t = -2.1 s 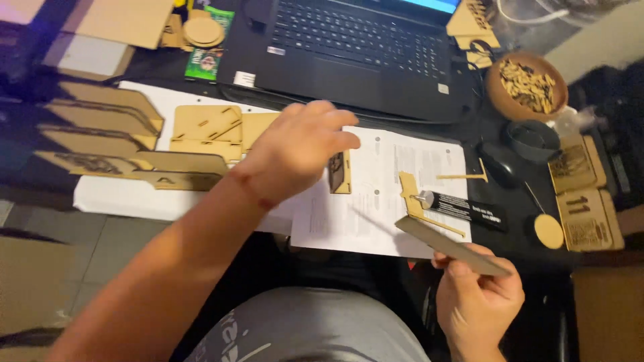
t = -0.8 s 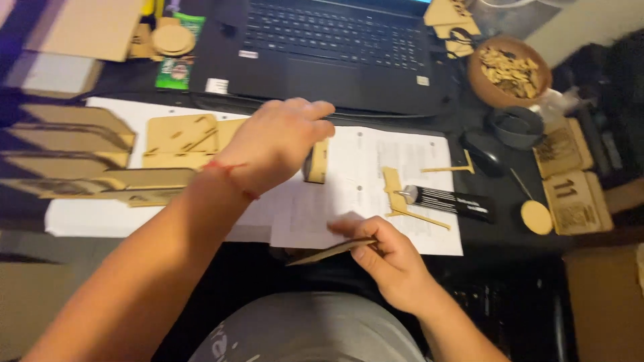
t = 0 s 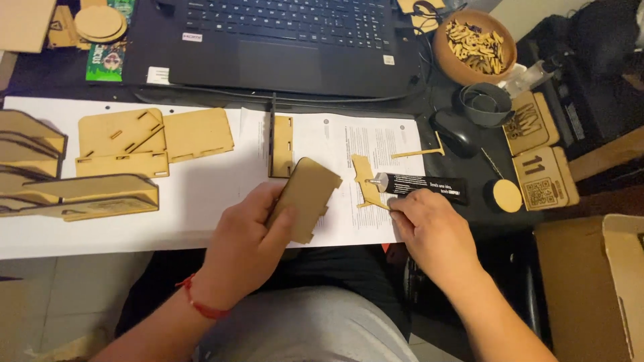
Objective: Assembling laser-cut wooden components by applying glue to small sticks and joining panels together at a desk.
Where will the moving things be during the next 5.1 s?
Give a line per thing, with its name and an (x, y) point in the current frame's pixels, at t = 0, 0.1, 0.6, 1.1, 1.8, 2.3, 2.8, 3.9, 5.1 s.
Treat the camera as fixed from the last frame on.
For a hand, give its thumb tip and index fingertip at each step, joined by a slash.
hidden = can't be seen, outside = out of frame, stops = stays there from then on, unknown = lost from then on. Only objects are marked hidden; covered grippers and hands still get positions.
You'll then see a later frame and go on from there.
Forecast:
tabbed wooden panel with 13 and QR code: (305, 199) (310, 196) (311, 195) (310, 196) (310, 197) (311, 197) (310, 195) (328, 299) (343, 361)
thin wooden glue applicator stick: (387, 207) (389, 208) (393, 157) (377, 162) (371, 165) (381, 159) (411, 138) (403, 264) (432, 331)
left hand: (287, 208)/(292, 197) (289, 204)/(296, 192) (293, 202)/(296, 187) (293, 203)/(295, 187) (292, 203)/(295, 189) (294, 204)/(296, 189) (294, 202)/(299, 191) (312, 320)/(321, 292) outside/(326, 359)
right hand: (397, 216)/(393, 205) (398, 214)/(394, 207) (416, 155)/(411, 151) (391, 144)/(380, 144) (387, 152)/(375, 153) (390, 150)/(393, 158) (424, 135)/(425, 149) (424, 274)/(410, 258) (457, 340)/(443, 327)

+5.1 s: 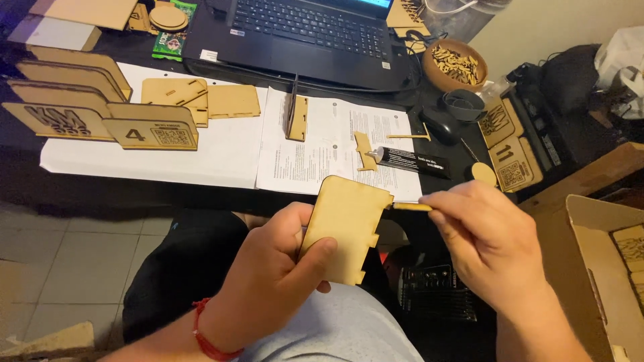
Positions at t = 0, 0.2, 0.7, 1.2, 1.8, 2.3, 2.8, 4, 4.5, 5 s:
tabbed wooden panel with 13 and QR code: (346, 229) (345, 232) (344, 234) (350, 245) (337, 230) (341, 228) (343, 231) (342, 231) (340, 227) (338, 225)
thin wooden glue applicator stick: (415, 206) (407, 212) (441, 195) (404, 211) (403, 245) (389, 240) (389, 249) (401, 244) (395, 258) (374, 277)
left hand: (332, 240)/(332, 236) (333, 241)/(333, 236) (331, 240)/(332, 237) (336, 245)/(343, 244) (324, 235)/(329, 236) stops
right hand: (433, 212)/(423, 204) (427, 217)/(418, 206) (451, 202)/(438, 197) (400, 225)/(390, 214) (407, 253)/(396, 245) (404, 250)/(397, 239) (411, 258)/(402, 240) (419, 250)/(410, 238) (412, 265)/(399, 256) (394, 281)/(384, 267)

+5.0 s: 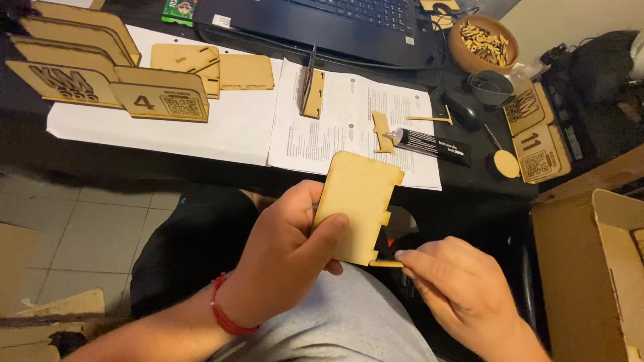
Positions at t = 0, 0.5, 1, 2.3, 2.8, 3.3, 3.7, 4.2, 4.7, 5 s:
tabbed wooden panel with 13 and QR code: (355, 208) (359, 209) (327, 182) (313, 185) (312, 185) (310, 185) (309, 182) (317, 186) (322, 188) (323, 188)
thin wooden glue applicator stick: (389, 263) (403, 271) (436, 168) (393, 119) (392, 121) (393, 126) (379, 187) (362, 226) (368, 231) (368, 229)
left hand: (342, 215)/(344, 218) (345, 219)/(342, 219) (315, 190)/(323, 189) (301, 194)/(310, 191) (298, 194)/(308, 193) (297, 195)/(308, 190) (296, 191)/(310, 184) (306, 196)/(316, 187) (310, 198)/(318, 192) (309, 198)/(316, 195)
right hand: (410, 270)/(400, 255) (418, 276)/(410, 268) (449, 176)/(442, 171) (421, 99)/(403, 112) (417, 103)/(397, 113) (407, 110)/(395, 117) (400, 192)/(390, 185) (384, 230)/(376, 219) (393, 241)/(383, 227) (397, 240)/(386, 226)

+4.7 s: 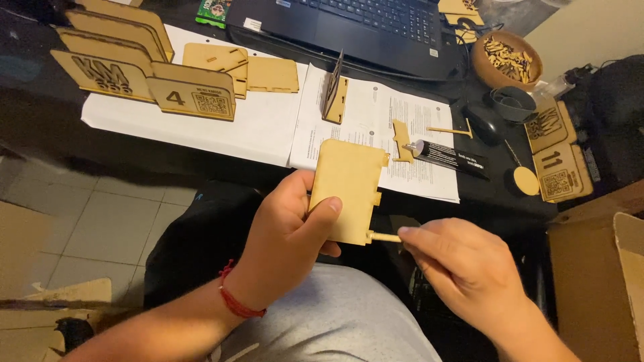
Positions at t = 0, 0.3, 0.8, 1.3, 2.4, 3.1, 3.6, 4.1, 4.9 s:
tabbed wooden panel with 13 and QR code: (346, 191) (347, 191) (346, 194) (352, 193) (332, 230) (319, 218) (313, 218) (341, 210) (354, 216)
thin wooden glue applicator stick: (388, 237) (389, 235) (387, 247) (413, 232) (469, 127) (420, 128) (416, 135) (435, 170) (420, 200)
left hand: (335, 200)/(340, 196) (334, 200)/(339, 198) (335, 201)/(340, 202) (341, 210)/(339, 199) (290, 214)/(320, 212) (295, 212)/(307, 202) (289, 210)/(302, 203) (323, 197)/(326, 162) (337, 210)/(337, 168)
right hand: (413, 249)/(404, 234) (417, 249)/(407, 234) (414, 252)/(401, 240) (433, 247)/(422, 238) (474, 143)/(469, 142) (451, 120)/(427, 121) (431, 124)/(423, 129) (453, 176)/(441, 185) (448, 207)/(433, 207)

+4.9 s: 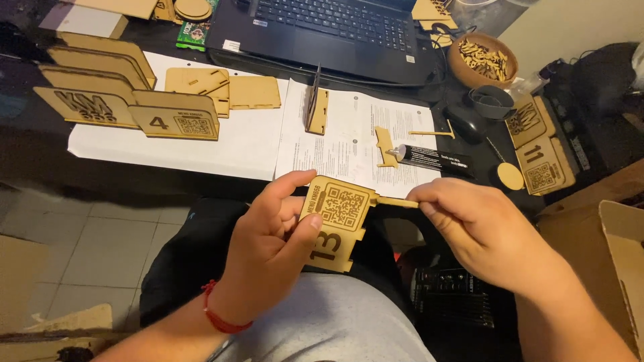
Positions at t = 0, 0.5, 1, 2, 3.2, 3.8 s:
thin wooden glue applicator stick: (399, 202) (396, 207) (402, 193) (375, 241) (387, 249) (362, 268)
right hand: (426, 207)/(413, 208) (422, 212)/(408, 207) (430, 204)/(418, 194) (391, 249)/(386, 240) (398, 260)/(392, 249) (376, 272)/(371, 260)

